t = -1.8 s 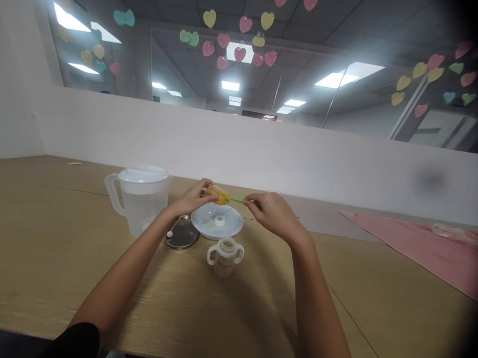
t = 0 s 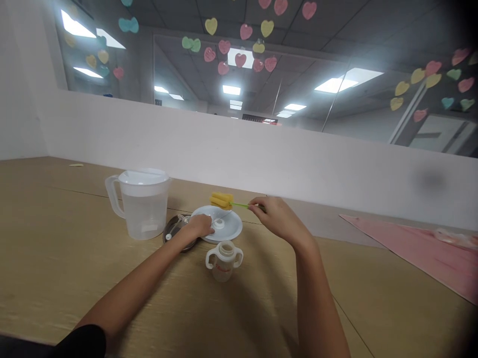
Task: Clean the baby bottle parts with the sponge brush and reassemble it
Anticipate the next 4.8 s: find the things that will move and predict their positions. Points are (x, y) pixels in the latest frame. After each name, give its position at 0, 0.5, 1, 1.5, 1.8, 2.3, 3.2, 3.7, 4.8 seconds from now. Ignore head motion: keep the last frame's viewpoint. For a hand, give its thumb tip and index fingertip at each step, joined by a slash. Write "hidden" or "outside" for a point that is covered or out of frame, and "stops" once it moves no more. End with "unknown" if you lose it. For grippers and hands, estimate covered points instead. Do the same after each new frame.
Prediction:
yellow sponge brush with green handle: (231, 203) (236, 204) (241, 206) (234, 204) (234, 206) stops
clear silicone nipple: (209, 211) (210, 206) (211, 198) (213, 200) (213, 203) (212, 203) (211, 206) (177, 228) hidden
left hand: (214, 230)/(210, 227) (209, 200)/(208, 204) (207, 193)/(210, 195) (211, 194)/(207, 202) (214, 194)/(205, 208) (212, 194)/(204, 206) (207, 203)/(213, 201) (182, 230)/(182, 225) (220, 231)/(221, 224)

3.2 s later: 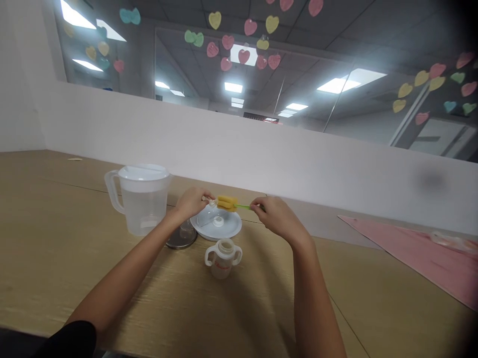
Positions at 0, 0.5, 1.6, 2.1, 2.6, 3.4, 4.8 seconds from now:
yellow sponge brush with green handle: (237, 205) (236, 205) (237, 206) (238, 207) (239, 204) (231, 195) (237, 201)
clear silicone nipple: (212, 204) (179, 225) hidden hidden hidden hidden hidden
white screw collar ring: (218, 221) (218, 221) (220, 223) hidden hidden (211, 193) (184, 228)
left hand: (207, 200)/(214, 199) (182, 227)/(181, 222) (219, 229)/(220, 222) (218, 230)/(214, 230) unknown

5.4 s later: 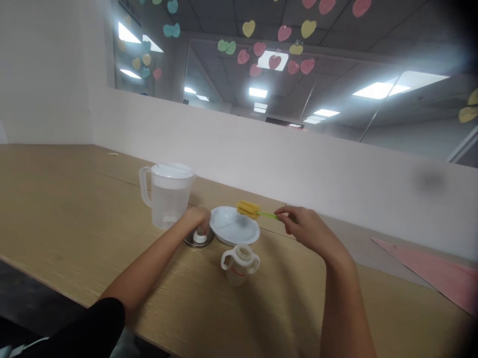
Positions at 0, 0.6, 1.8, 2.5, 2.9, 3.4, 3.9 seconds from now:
yellow sponge brush with green handle: (258, 213) (265, 212) (260, 203) (253, 205) (283, 216) (272, 236) (268, 249)
baby bottle with two handles: (240, 265) (239, 268) (223, 195) (229, 199) (217, 195) (244, 222) (236, 266)
left hand: (203, 237)/(206, 228) (239, 275)/(250, 256) (230, 196)/(237, 184) (231, 201)/(242, 192) (223, 199)/(234, 193) (250, 226)/(249, 195) (235, 273)/(251, 255)
right hand: (282, 213)/(275, 215) (286, 214)/(278, 215) (275, 204)/(275, 215) (256, 205)/(255, 211) (298, 214)/(293, 219) (278, 247)/(276, 248) (268, 241)/(267, 244)

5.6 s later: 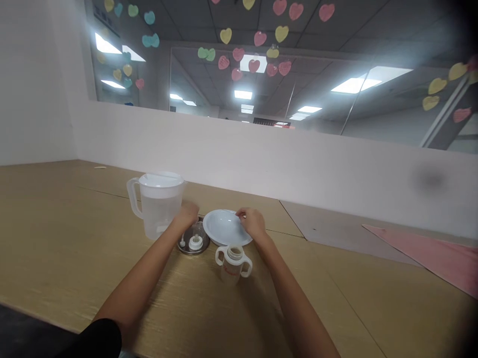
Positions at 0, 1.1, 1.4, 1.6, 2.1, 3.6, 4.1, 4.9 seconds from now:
clear straw with white weight: (187, 231) (235, 220) (233, 217) (235, 220) (232, 221) (231, 216) (234, 214) (236, 218)
thin wire straw brush: (234, 218) (260, 187) (255, 189) (258, 192) (243, 211) hidden (245, 211) (258, 213)
left hand: (192, 222)/(195, 219) (237, 222)/(240, 222) (239, 216)/(240, 218) (239, 217)/(239, 219) (236, 221)/(237, 221) (232, 219)/(234, 223) (237, 216)/(236, 219) (241, 218)/(240, 220)
right hand: (243, 216)/(237, 216) (245, 198)/(246, 199) (245, 200)/(242, 201) (247, 198)/(245, 199) (269, 187)/(262, 203) (236, 207)/(235, 209) (241, 202)/(243, 211) (253, 193)/(253, 202)

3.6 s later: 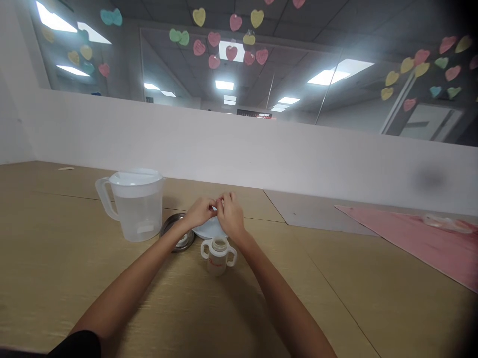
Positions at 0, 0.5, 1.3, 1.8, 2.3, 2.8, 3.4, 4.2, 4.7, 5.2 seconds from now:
white screw collar ring: (182, 240) (182, 240) (182, 240) (182, 240) (182, 240) (182, 240) (182, 240) (182, 240) (182, 240) (193, 230)
clear straw with white weight: (214, 209) (217, 206) (219, 209) (220, 208) (217, 205) (209, 216) (211, 208) (224, 222) (220, 240) (220, 241)
thin wire straw brush: hidden (226, 202) (228, 200) (228, 197) (226, 196) (229, 192) hidden hidden hidden hidden
left hand: (217, 211)/(219, 215) (221, 208)/(220, 211) (225, 210)/(224, 212) (221, 209)/(221, 211) (219, 206)/(221, 207) (205, 217)/(209, 217) (212, 203)/(214, 206) (232, 215)/(233, 217) (199, 232)/(203, 228) unknown
right hand: (219, 200)/(218, 201) (224, 194)/(227, 202) (233, 184)/(235, 193) (235, 182)/(238, 194) (234, 181)/(240, 195) (242, 178)/(248, 191) (234, 204)/(236, 207) (230, 189)/(232, 207) (218, 232)/(218, 225) (214, 239)/(214, 227)

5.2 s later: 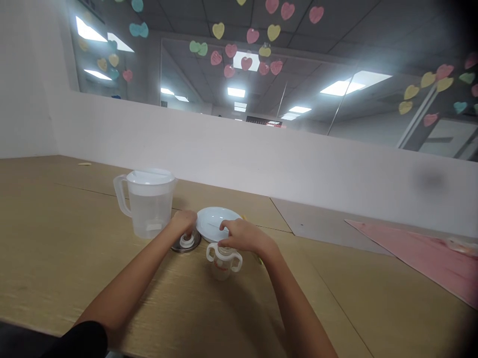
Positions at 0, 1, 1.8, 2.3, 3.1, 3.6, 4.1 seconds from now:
clear silicone nipple: hidden (235, 206) (241, 205) (234, 215) (224, 235) hidden hidden
white screw collar ring: (200, 232) (238, 206) (242, 205) (233, 227) (221, 243) stops
right hand: (221, 243)/(221, 231) (232, 213)/(227, 204) (237, 205)/(239, 201) (224, 228)/(228, 221) (223, 241)/(221, 233) (217, 229)/(227, 231) (215, 238)/(217, 225)

